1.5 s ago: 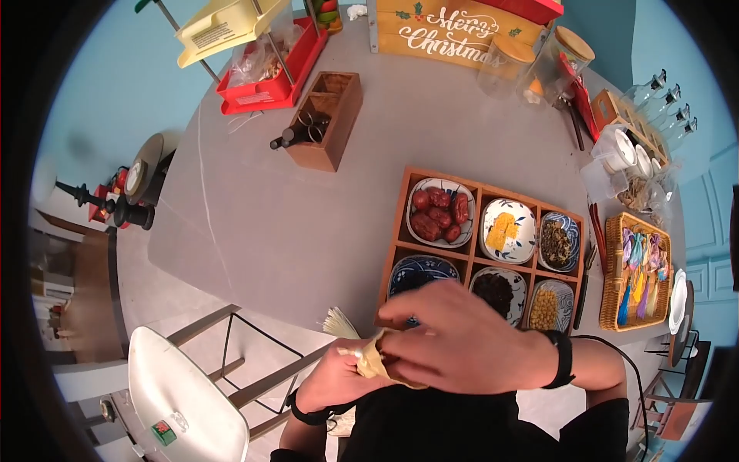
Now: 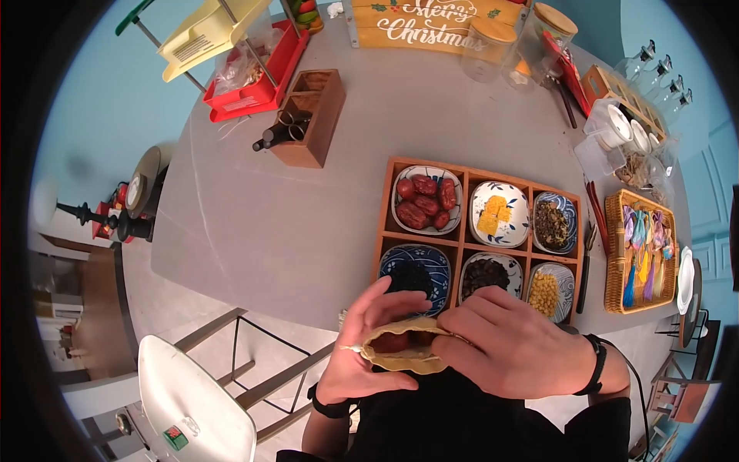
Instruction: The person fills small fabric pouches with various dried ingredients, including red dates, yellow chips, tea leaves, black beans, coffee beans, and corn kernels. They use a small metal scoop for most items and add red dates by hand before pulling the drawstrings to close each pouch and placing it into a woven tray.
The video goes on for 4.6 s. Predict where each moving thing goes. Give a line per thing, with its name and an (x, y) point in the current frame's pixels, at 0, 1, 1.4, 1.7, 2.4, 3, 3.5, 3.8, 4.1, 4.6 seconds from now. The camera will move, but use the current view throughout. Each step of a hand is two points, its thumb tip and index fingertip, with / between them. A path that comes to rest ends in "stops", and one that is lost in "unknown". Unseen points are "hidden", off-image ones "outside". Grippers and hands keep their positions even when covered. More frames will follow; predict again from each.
pale yellow drawstring pouch: (406, 348) (500, 341) (526, 320) (517, 312) (494, 333) (458, 340) (465, 348) (482, 342) (476, 330) (522, 327)
left hand: (418, 383)/(386, 280) (495, 362)/(495, 316) (517, 330)/(511, 309) (520, 316)/(520, 295) (490, 347)/(494, 306) (467, 351)/(469, 311) (467, 370)/(479, 313) (469, 355)/(474, 315) (488, 343)/(477, 307) (510, 334)/(505, 311)
right hand: (460, 368)/(461, 357) (517, 368)/(516, 341) (552, 337)/(562, 299) (548, 314)/(551, 308) (532, 359)/(533, 348) (491, 354)/(496, 336) (500, 348)/(503, 336) (516, 357)/(508, 337) (536, 354)/(544, 299) (561, 321)/(568, 302)

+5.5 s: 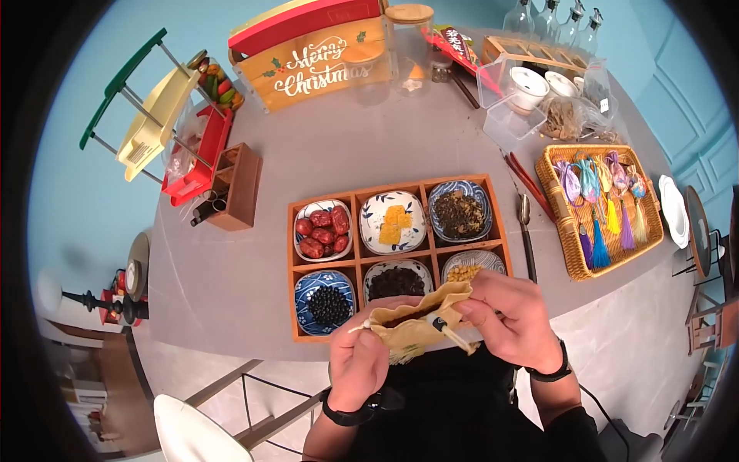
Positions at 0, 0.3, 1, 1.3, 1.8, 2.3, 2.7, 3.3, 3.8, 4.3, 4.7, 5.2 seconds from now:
pale yellow drawstring pouch: (416, 323) (404, 321) (417, 352) (434, 346) (429, 338) (471, 357) (599, 215) (598, 245) stops
left hand: (376, 330)/(395, 305) (356, 315)/(366, 303) (338, 348)/(339, 343) (427, 366)/(426, 358) (396, 315)/(404, 316) (440, 315)/(441, 315) (409, 361)/(417, 331) (246, 318)/(254, 331) (276, 306)/(269, 310) (275, 303)/(271, 309) (276, 310)/(276, 315) (274, 297)/(268, 306)
right hand: (457, 309)/(458, 304) (464, 308)/(450, 296) (507, 308)/(507, 287) (471, 313)/(467, 283) (434, 361)/(441, 335) (488, 363)/(494, 351) (603, 221)/(605, 215) (567, 276)/(571, 282) (547, 266)/(550, 258) (538, 267)/(551, 256) (541, 266)/(552, 255) (539, 261)/(547, 249)

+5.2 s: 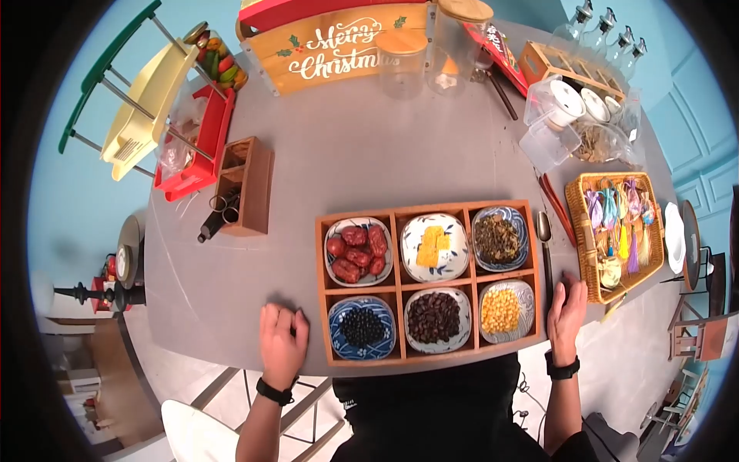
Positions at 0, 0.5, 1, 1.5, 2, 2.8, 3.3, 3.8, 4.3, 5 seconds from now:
pale yellow drawstring pouch: (610, 271) (610, 271) (610, 271) (610, 271) (610, 271) (610, 271) (608, 272) (637, 276) (595, 345) (458, 369)
left hand: (298, 316)/(294, 326) (298, 313)/(294, 323) (298, 314)/(293, 323) (297, 314)/(292, 322) (299, 316)/(293, 325) (290, 315)/(285, 320) (294, 312)/(287, 320) (291, 345)/(288, 327) (323, 341)/(303, 314) (449, 388)/(449, 354)
right hand: (560, 285)/(567, 274) (560, 284)/(567, 272) (561, 284)/(566, 272) (563, 284)/(567, 275) (559, 285)/(568, 275) (564, 289)/(567, 286) (609, 274)/(615, 259) (647, 277)/(649, 267) (623, 321)/(605, 312) (496, 374)/(518, 328)

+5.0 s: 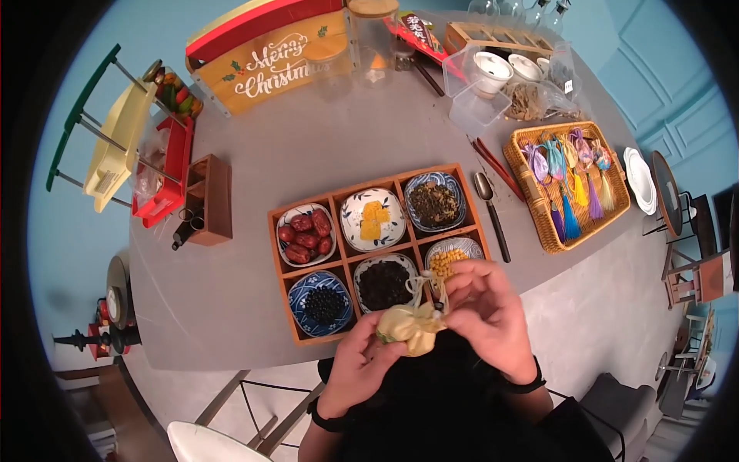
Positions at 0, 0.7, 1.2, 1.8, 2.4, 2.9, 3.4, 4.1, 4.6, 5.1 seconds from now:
pale yellow drawstring pouch: (409, 327) (400, 329) (408, 348) (416, 324) (416, 323) (384, 313) (380, 320) (375, 330) (395, 338) (401, 319)
left hand: (402, 346)/(397, 312) (393, 335)/(391, 310) (404, 358)/(401, 323) (427, 359)/(405, 346) (417, 350)/(406, 353) (364, 319)/(359, 331) unknown
right hand: (438, 320)/(452, 271) (426, 338)/(421, 315) (435, 353)/(419, 319) (435, 347)/(425, 321) (431, 350)/(426, 307) (433, 345)/(439, 308) unknown

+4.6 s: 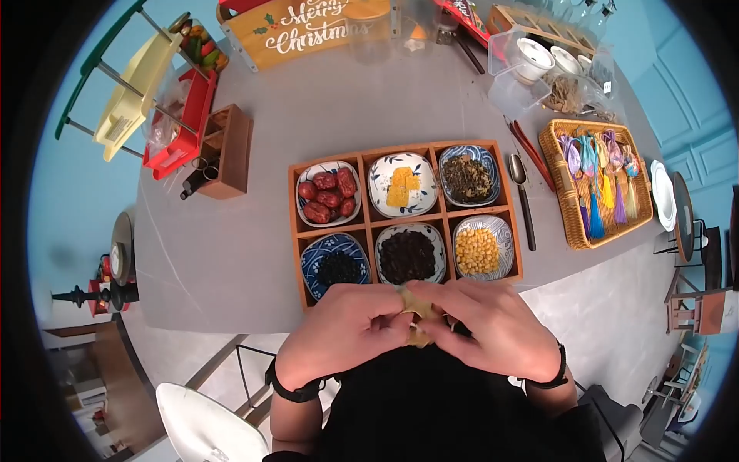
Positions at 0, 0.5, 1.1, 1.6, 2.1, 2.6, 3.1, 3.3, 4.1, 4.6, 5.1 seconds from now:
pale yellow drawstring pouch: (417, 314) (426, 293) (417, 316) (427, 342) (423, 348) (399, 393) (376, 412) (389, 386) (350, 354) stops
dried red date: hidden hidden hidden (427, 340) hidden hidden hidden hidden hidden hidden (327, 178)
left hand: (403, 322)/(395, 323) (417, 312)/(401, 288) (395, 317)/(394, 293) (406, 335)/(407, 320) (398, 345)/(401, 328) (388, 421)/(370, 405) (365, 426)/(344, 422) (376, 435)/(343, 378) (391, 364)/(342, 324) (378, 371)/(352, 325) (358, 373)/(328, 325)
right hand: (437, 323)/(416, 289) (448, 303)/(449, 280) (448, 338)/(430, 318) (474, 283)/(468, 275) (459, 371)/(449, 356) (439, 416)/(413, 404) (427, 422)/(408, 415) (422, 414)/(404, 407) (373, 365)/(371, 354) (367, 369)/(357, 355) (320, 193)/(327, 168)

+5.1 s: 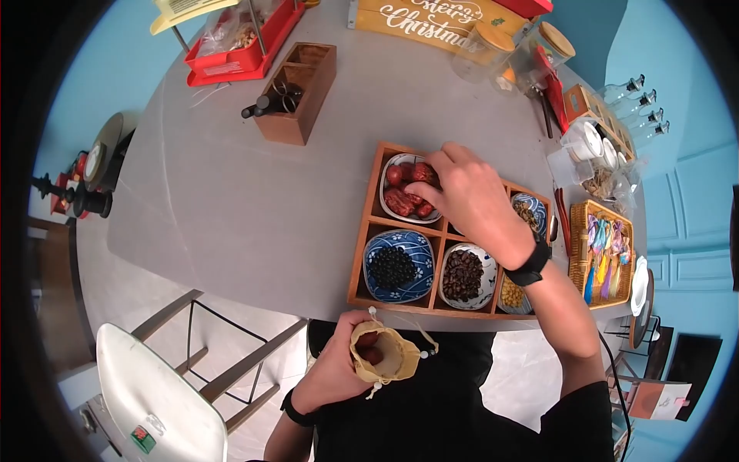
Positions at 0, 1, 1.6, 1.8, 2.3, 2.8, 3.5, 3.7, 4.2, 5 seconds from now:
pale yellow drawstring pouch: (383, 355) (393, 358) (389, 362) (397, 360) (405, 361) (378, 345) (447, 302) (473, 314) (262, 265) (246, 190)
dried red date: (367, 341) hidden (427, 209) stops
dried red date: (372, 356) hidden (374, 352) (381, 348) (408, 277) (436, 196) (418, 192) stops
left hand: (389, 376)/(371, 322) (407, 374)/(395, 321) (401, 384)/(389, 327) (405, 385)/(393, 320) (413, 375)/(411, 320) (390, 369)/(373, 320) (452, 339)/(415, 269) (472, 349)/(451, 272) (227, 222)/(240, 215) (259, 219)/(240, 181)
right hand: (423, 186)/(439, 167) (427, 356)/(419, 339) (448, 217)/(441, 195) (461, 264)/(458, 239) (428, 358)/(422, 348) (450, 213)/(466, 202) (459, 330)/(465, 275) (488, 320)/(483, 291) (515, 307)/(517, 285) (625, 291)/(621, 289)

